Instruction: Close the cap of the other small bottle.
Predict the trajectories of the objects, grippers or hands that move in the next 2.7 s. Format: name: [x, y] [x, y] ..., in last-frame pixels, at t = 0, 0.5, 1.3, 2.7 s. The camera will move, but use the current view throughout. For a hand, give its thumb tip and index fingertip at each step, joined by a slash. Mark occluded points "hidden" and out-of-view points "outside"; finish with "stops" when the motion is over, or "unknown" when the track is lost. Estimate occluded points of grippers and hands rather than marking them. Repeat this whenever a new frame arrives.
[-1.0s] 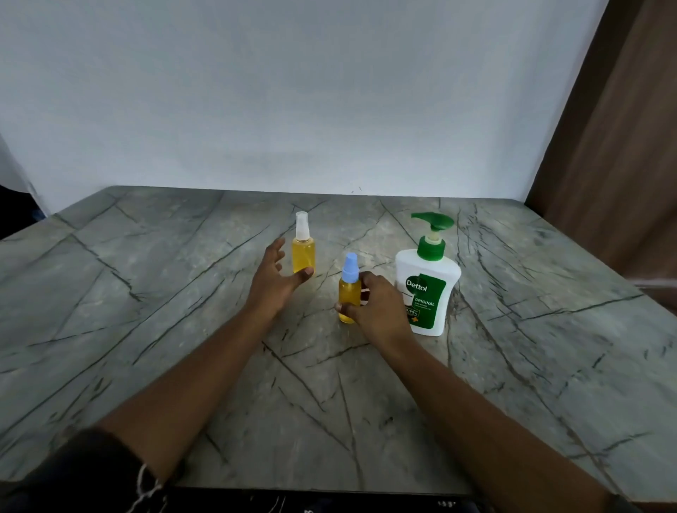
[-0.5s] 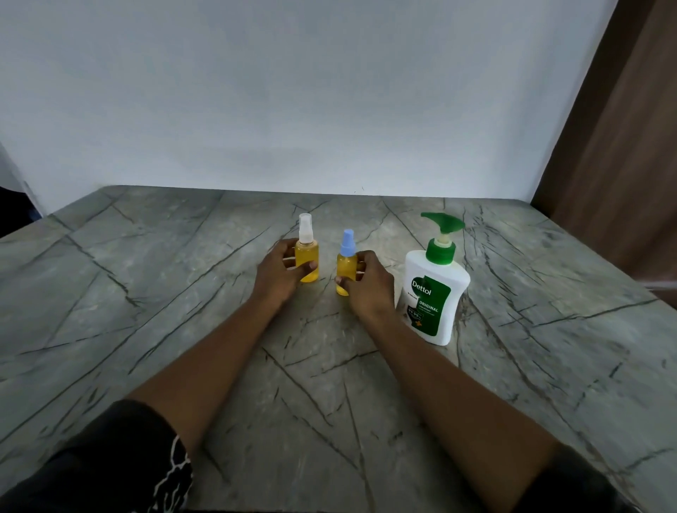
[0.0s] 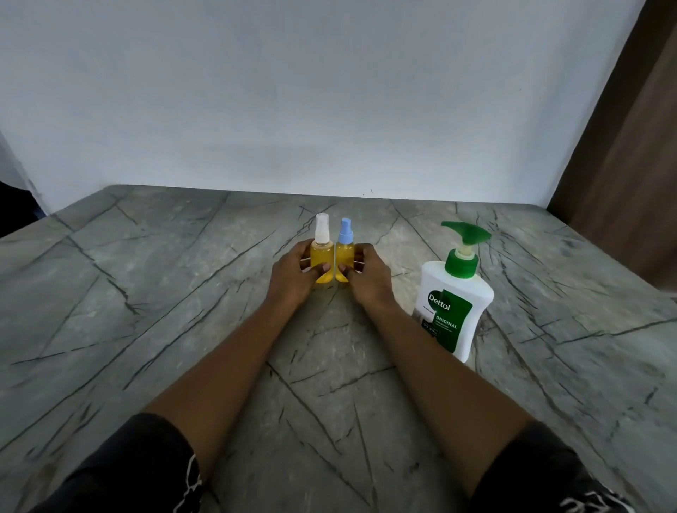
small yellow spray bottle with white cap: [322, 253] [320, 239] stops
small yellow spray bottle with blue cap: [345, 253] [340, 238] [344, 243] [344, 243]
white and green Dettol pump bottle: [453, 301] [453, 301] [453, 301] [399, 246]
left hand: [329, 263]/[316, 238] [327, 249]/[315, 229] [337, 313]/[322, 279] [353, 308]/[332, 281]
right hand: [341, 264]/[351, 249] [337, 250]/[347, 238] [343, 320]/[342, 289] [398, 274]/[400, 248]

